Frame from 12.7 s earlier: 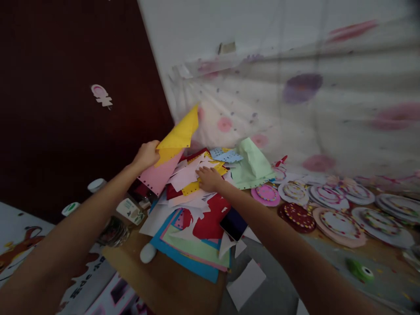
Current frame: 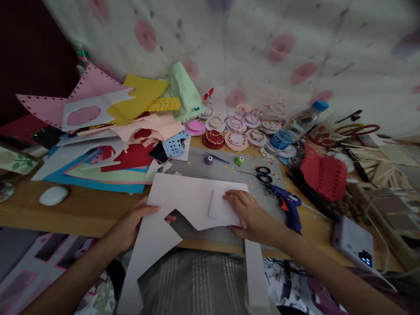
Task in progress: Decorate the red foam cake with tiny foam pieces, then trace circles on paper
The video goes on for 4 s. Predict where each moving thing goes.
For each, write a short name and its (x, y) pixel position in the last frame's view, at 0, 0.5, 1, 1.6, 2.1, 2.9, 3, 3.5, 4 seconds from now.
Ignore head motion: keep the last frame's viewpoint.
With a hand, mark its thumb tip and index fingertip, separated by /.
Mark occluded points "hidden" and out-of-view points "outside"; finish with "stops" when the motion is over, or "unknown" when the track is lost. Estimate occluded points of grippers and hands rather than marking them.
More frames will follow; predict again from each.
smartphone: (159, 152) (159, 152) (159, 152) (159, 152) (164, 147) (169, 128) (168, 124) (173, 146) (174, 135)
large white paper with cutouts: (187, 199) (197, 202) (204, 206) (202, 195) (201, 185) stops
small folded white paper: (222, 206) (243, 221) (238, 230) (232, 205) (232, 197) stops
light blue perforated scrap: (175, 145) (175, 145) (175, 145) (175, 145) (175, 145) (180, 121) (179, 118) (183, 146) (183, 146)
right hand: (234, 225)/(223, 199) (249, 227)/(237, 210) (246, 232)/(227, 218) (231, 221)/(226, 194) (228, 210)/(226, 188) (230, 208)/(226, 186) (231, 207)/(227, 186) (203, 173)/(200, 152) (168, 154)/(175, 135)

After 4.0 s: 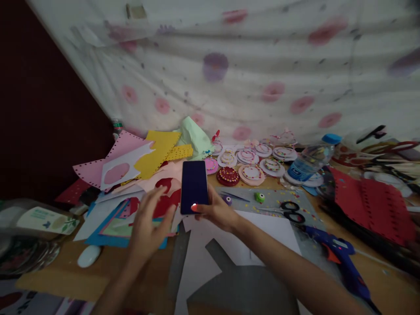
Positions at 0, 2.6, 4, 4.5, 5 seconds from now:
smartphone: (194, 186) (176, 184) stops
left hand: (170, 203)/(167, 185) (162, 194)/(147, 209) (138, 202)/(129, 219) stops
right hand: (191, 210)/(194, 185) (185, 272)/(173, 256) (188, 180)/(185, 175) (186, 176)/(184, 169) (190, 181)/(183, 175)

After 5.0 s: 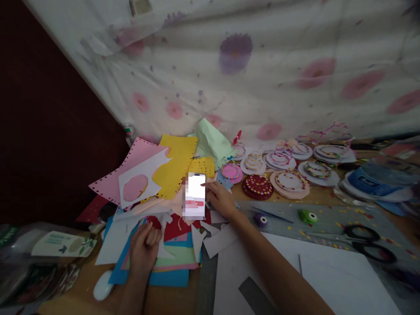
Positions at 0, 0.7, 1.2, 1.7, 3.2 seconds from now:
right hand: (210, 193)/(202, 186) (209, 191)/(202, 183) (208, 195)/(199, 188) (207, 190)/(204, 181) (255, 215)/(243, 204)

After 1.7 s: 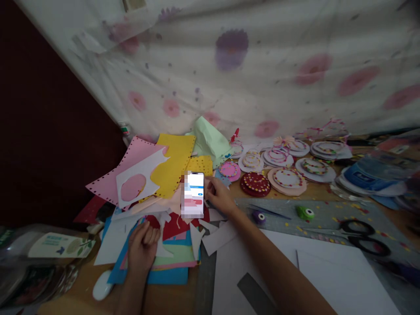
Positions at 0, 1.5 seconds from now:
right hand: (205, 189)/(202, 179) (252, 212)/(240, 201)

